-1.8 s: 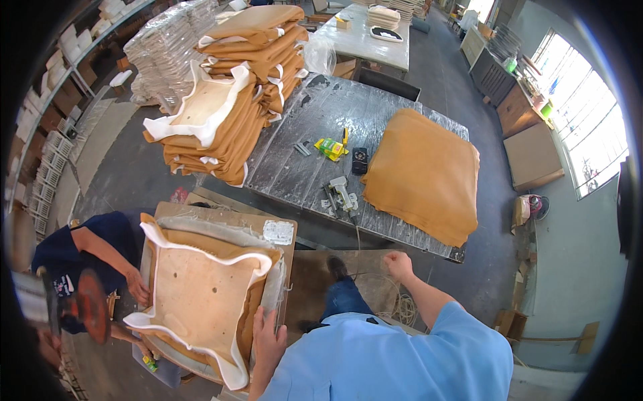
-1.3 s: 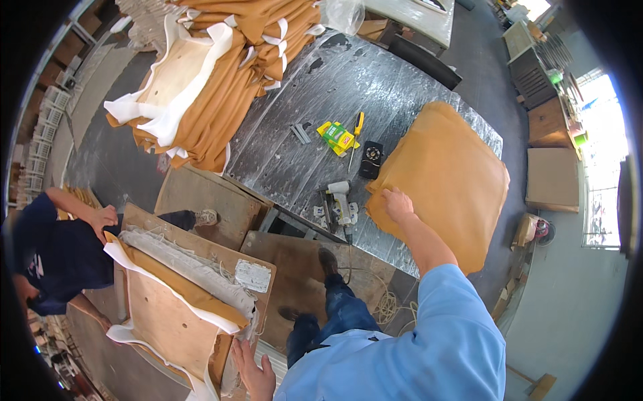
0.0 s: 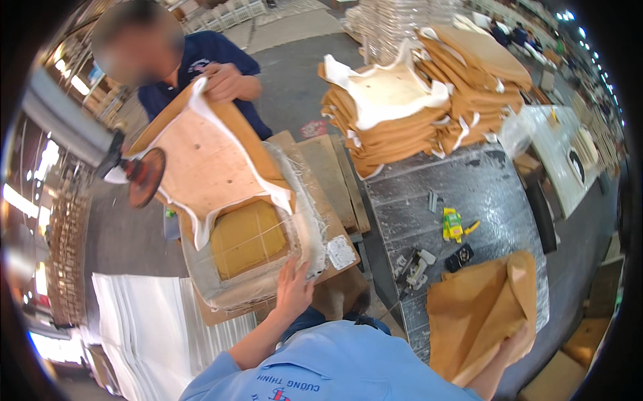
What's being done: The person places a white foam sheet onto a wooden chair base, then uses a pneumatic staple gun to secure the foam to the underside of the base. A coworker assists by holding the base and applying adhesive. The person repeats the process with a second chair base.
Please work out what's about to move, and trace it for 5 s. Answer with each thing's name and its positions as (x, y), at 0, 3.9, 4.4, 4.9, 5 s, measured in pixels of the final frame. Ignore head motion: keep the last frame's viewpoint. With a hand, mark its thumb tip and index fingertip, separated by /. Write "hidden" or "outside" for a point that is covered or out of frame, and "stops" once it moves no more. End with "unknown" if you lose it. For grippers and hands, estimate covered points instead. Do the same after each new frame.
tan leather sheet: (497, 319) (415, 315) (367, 283) (329, 257) (195, 275)
square padded seat mold on wooden board: (251, 239) (227, 249) (228, 245) (180, 258) (180, 258)
left hand: (315, 283)/(309, 262) (265, 312)/(260, 295) (240, 308)/(234, 292) (233, 278)/(251, 262) (214, 257)/(228, 246)

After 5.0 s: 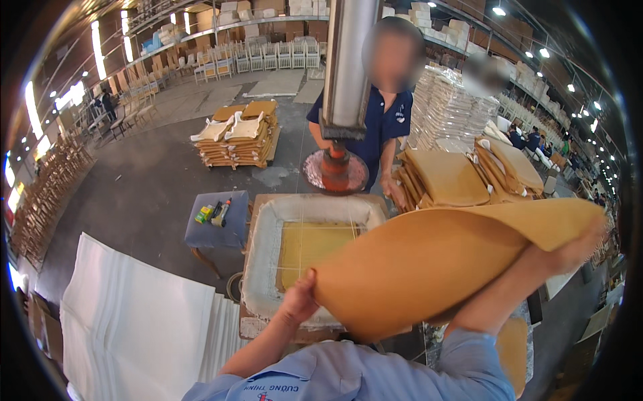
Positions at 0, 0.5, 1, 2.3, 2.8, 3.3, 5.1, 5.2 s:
tan leather sheet: (437, 263) (357, 177) (296, 150) (314, 253) (312, 259) (315, 260) (299, 266) (299, 267)
left hand: (311, 270)/(323, 263) (232, 91)/(235, 93) (218, 116)/(221, 117) (235, 316)/(233, 312) (237, 315)/(235, 310) (315, 330)/(319, 309) (185, 362)/(178, 342) (185, 362)/(178, 341)
right hand: (581, 211)/(581, 207) (457, 113)/(454, 114) (419, 137)/(417, 142) (399, 295)/(397, 300) (397, 295)/(396, 301) (399, 294)/(398, 298) (338, 321)/(337, 316) (337, 322)/(337, 317)

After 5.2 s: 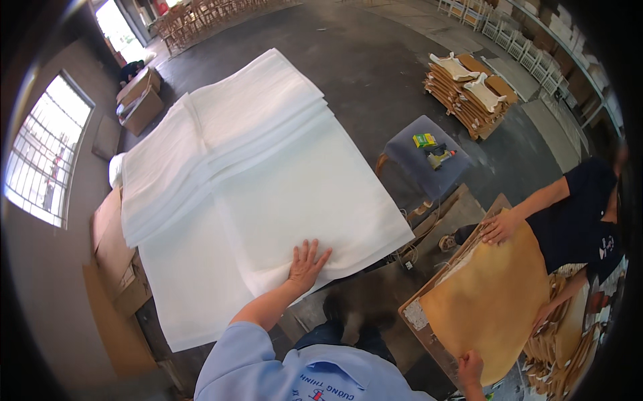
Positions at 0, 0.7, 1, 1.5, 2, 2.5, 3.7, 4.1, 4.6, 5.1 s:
tan leather sheet: (489, 299) (492, 298) (497, 304) (528, 375) stops
plywood seat base with white foam: (311, 206) (276, 118) (308, 94) (418, 165) (456, 247) (512, 274) (500, 302) (497, 303) stops
left hand: (314, 264)/(333, 244) (244, 116)/(241, 87) (176, 66)/(184, 30) unknown
right hand: (459, 359)/(465, 357) (455, 352)/(458, 351) (455, 351)/(458, 350) (458, 264)/(450, 246) (452, 345)/(449, 335) (519, 368)/(518, 348) (501, 360)/(500, 353) (496, 359)/(497, 355) (495, 360)/(498, 358) (494, 357)/(494, 363)

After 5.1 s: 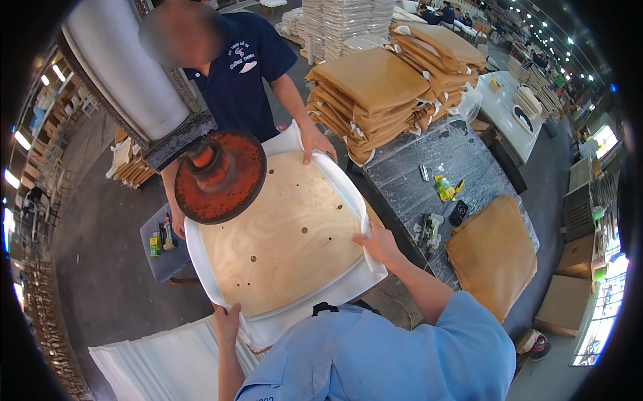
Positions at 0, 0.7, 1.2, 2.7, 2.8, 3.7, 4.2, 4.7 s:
tan leather sheet: (374, 217) hidden hidden hidden hidden (325, 301) (319, 297) (319, 297)
left hand: (238, 304)/(232, 307) (244, 303)/(236, 309) (244, 303)/(237, 310) (243, 308)/(234, 314) (242, 308)/(233, 314) (222, 309)/(218, 303) (269, 273)/(254, 252) (273, 280)/(260, 256)
right hand: (351, 237)/(368, 225) (361, 239)/(375, 230) (357, 238)/(372, 231) (358, 241)/(374, 230) (358, 241)/(374, 231) (365, 225)/(372, 219) (310, 233)/(308, 215) (314, 248)/(311, 227)

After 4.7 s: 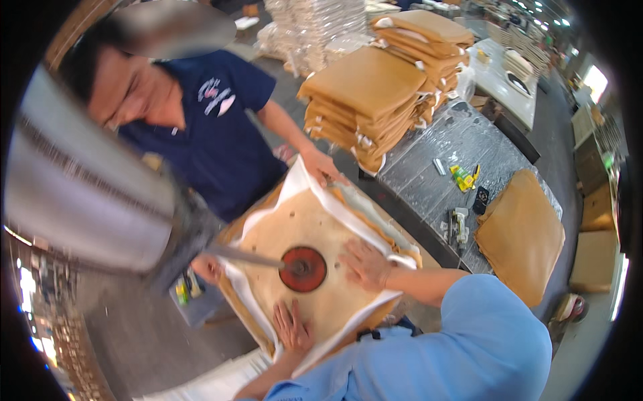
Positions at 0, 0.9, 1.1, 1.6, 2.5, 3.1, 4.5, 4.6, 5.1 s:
tan leather sheet: (387, 231) (362, 318) (371, 320) (367, 321) (368, 321) (357, 328) (363, 317) (365, 318) (378, 283)
left hand: (310, 315)/(293, 294) (404, 320)/(408, 313) (406, 284)/(420, 283) (395, 266)/(412, 271) (296, 358)/(301, 363) (293, 348)/(303, 355) (323, 346)/(341, 351) (318, 348)/(339, 348) (302, 350)/(319, 353)
right hand: (346, 277)/(340, 255) (408, 263)/(409, 255) (408, 265)/(419, 271) (409, 259)/(425, 268) (349, 358)/(346, 359) (303, 354)/(311, 368) (369, 300)/(380, 319) (384, 282)/(390, 305) (387, 274)/(389, 287)

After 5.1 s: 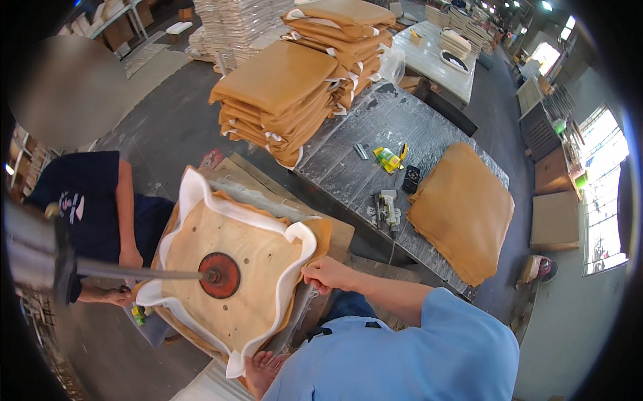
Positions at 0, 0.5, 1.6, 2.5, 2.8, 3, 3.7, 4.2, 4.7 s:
tan leather sheet: (299, 281) (304, 262) (309, 256) (300, 277) (302, 277) (302, 276) (277, 310) (287, 307) (286, 304)
gray pneumatic staple gun: (387, 210) (389, 212) (374, 260) (315, 263) (310, 261) (307, 262) (307, 261) (302, 258) (299, 257)
left hand: (242, 354)/(260, 355) (310, 316)/(291, 298) (299, 275)/(293, 278) (286, 267)/(283, 272) (287, 266)/(285, 270) (288, 267)/(286, 270) (280, 349)/(274, 347) (286, 335)/(279, 333) (277, 327)/(273, 329)
right hand: (302, 271)/(307, 284) (387, 215)/(394, 211) (363, 264)/(362, 255) (311, 274)/(317, 270) (307, 273)/(312, 269) (304, 272)/(310, 269) (303, 273)/(307, 264) (299, 271)/(306, 263) (296, 272)/(301, 261)

